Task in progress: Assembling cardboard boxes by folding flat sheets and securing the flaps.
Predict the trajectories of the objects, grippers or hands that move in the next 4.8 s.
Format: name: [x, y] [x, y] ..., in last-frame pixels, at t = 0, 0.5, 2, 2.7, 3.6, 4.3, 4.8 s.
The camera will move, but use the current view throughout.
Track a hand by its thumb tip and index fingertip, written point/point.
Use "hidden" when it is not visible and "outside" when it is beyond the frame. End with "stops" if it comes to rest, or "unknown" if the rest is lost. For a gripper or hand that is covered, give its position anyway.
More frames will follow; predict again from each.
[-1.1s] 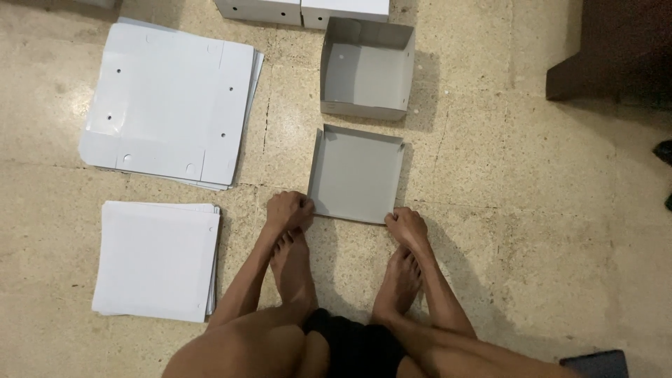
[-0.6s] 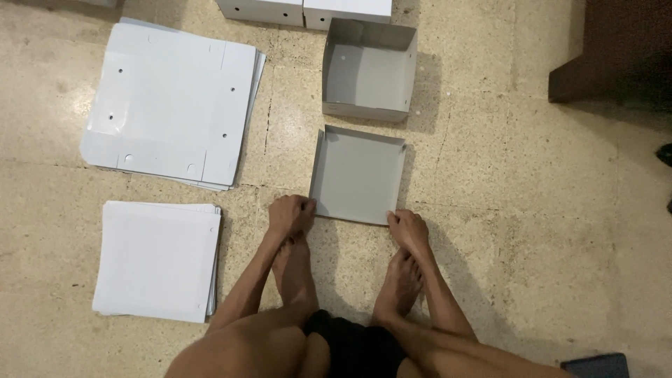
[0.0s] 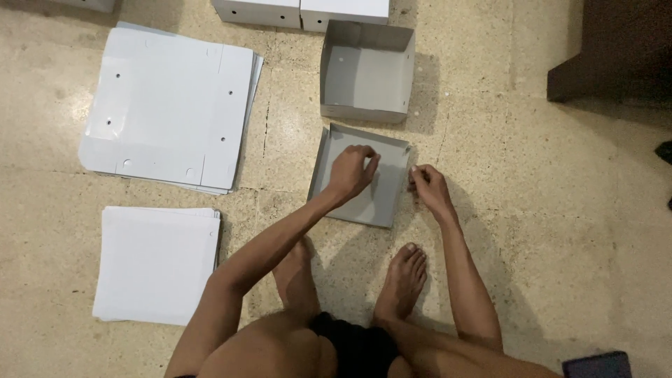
shallow gray cardboard lid: [359, 176] [356, 175] [350, 178] [349, 180] [350, 179] [347, 180] [344, 181]
left hand: [375, 156]/[372, 157] [401, 146]/[403, 147] [397, 163]/[401, 160] [391, 166]/[394, 162] [389, 166]/[392, 163] [387, 170]/[391, 165] [386, 188]/[386, 188]
right hand: [414, 169]/[410, 175] [408, 154]/[406, 156] [407, 160]/[402, 163] [398, 160]/[403, 169] [399, 160]/[403, 170] [400, 162]/[402, 172] [402, 193]/[402, 194]

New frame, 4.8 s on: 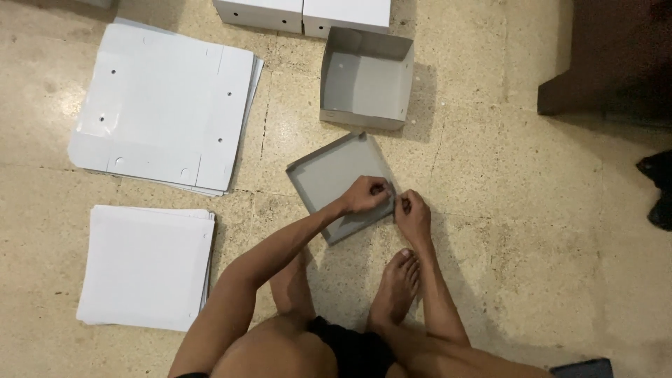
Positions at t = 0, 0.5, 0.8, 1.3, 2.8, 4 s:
shallow gray cardboard lid: [343, 187] [378, 194] [383, 183] [363, 186] stops
left hand: [385, 195]/[385, 196] [376, 235]/[362, 237] [344, 205]/[336, 202] [317, 221]/[311, 228] [312, 213]/[305, 227] [314, 217]/[305, 227]
right hand: [401, 201]/[401, 202] [371, 250]/[371, 262] [419, 226]/[435, 219] [396, 229]/[397, 227] [398, 226]/[395, 233] [398, 226]/[395, 232]

